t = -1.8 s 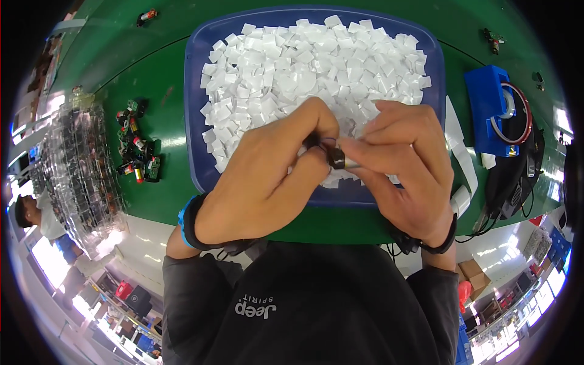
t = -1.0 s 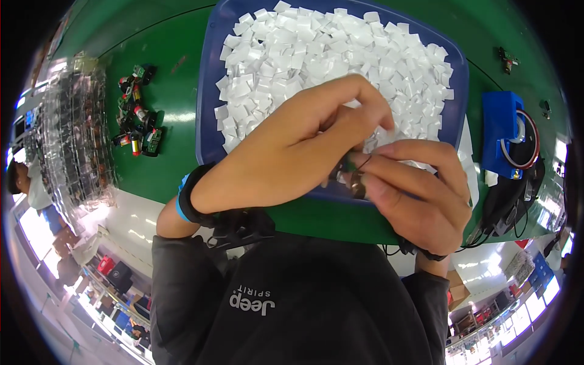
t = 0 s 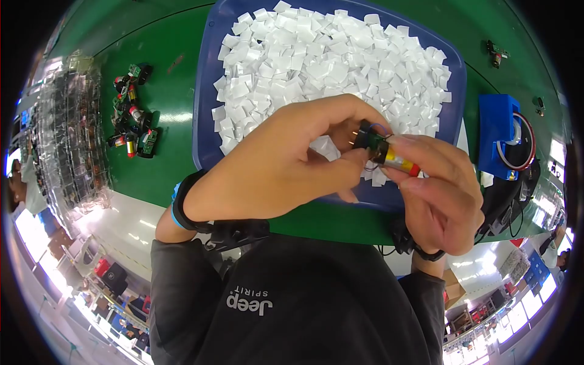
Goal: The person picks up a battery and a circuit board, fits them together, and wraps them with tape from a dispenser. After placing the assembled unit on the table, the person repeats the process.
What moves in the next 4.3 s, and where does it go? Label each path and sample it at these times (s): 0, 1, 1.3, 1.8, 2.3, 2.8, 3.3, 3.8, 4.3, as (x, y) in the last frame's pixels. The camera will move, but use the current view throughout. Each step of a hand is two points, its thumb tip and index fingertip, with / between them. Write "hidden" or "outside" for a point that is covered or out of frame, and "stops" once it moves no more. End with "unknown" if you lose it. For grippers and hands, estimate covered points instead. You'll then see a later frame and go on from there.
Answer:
battery and circuit board unit: (385, 151) (377, 145) (384, 133) outside outside outside stops
battery and circuit board unit: hidden hidden hidden outside outside (365, 92) (359, 121) (372, 119) (377, 132)
small white adhesive pad: hidden hidden hidden hidden hidden (377, 129) (376, 144) (395, 137) hidden
left hand: (359, 167)/(382, 130) (359, 159)/(381, 118) (359, 142)/(387, 112) outside outside (335, 119)/(386, 103) (343, 114)/(341, 111) (368, 152)/(359, 152) (353, 167)/(346, 150)
right hand: (382, 175)/(407, 169) (388, 166)/(393, 144) (391, 146)/(377, 123) (378, 160)/(370, 123) (380, 160)/(370, 135) (402, 137)/(369, 145) (391, 157)/(383, 143) (398, 150)/(418, 140) (423, 133)/(439, 108)

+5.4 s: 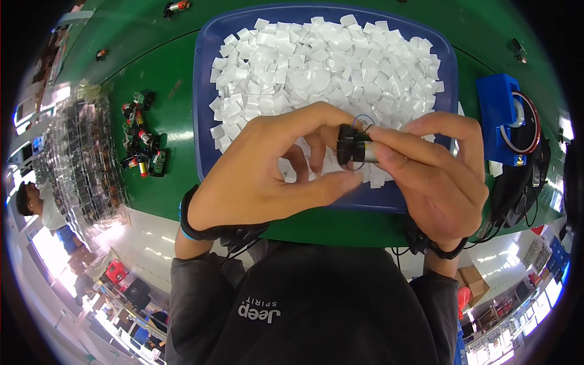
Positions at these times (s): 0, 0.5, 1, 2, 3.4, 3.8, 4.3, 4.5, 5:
battery and circuit board unit: (360, 148) (369, 136) (381, 145) (396, 147) outside stops
battery and circuit board unit: hidden hidden hidden hidden (350, 96) (346, 119) (344, 123) (354, 131) (345, 152)
small white adhesive pad: hidden hidden hidden hidden (360, 120) (364, 142) hidden hidden hidden
left hand: (339, 173)/(354, 136) (347, 152)/(355, 103) (350, 160)/(356, 112) (347, 152)/(362, 112) (322, 104)/(336, 96) (324, 147)/(330, 127) (330, 141)/(338, 113) (332, 146)/(342, 120) (335, 142)/(353, 135)
right hand: (381, 158)/(389, 147) (378, 173)/(408, 135) (371, 171)/(398, 139) (375, 166)/(376, 141) (385, 134)/(377, 119) (375, 146)/(375, 136) (395, 149)/(400, 124) (389, 145)/(401, 113) (375, 167)/(383, 159)

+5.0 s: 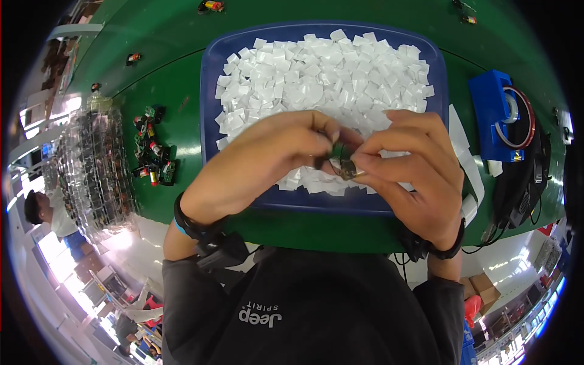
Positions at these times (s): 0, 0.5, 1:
battery and circuit board unit: (341, 159) (345, 151) (340, 137)
left hand: (325, 147)/(343, 140) (332, 170)/(346, 133) (335, 156)/(337, 110)
right hand: (365, 169)/(370, 160) (369, 165)/(372, 155) (369, 170)/(392, 145)

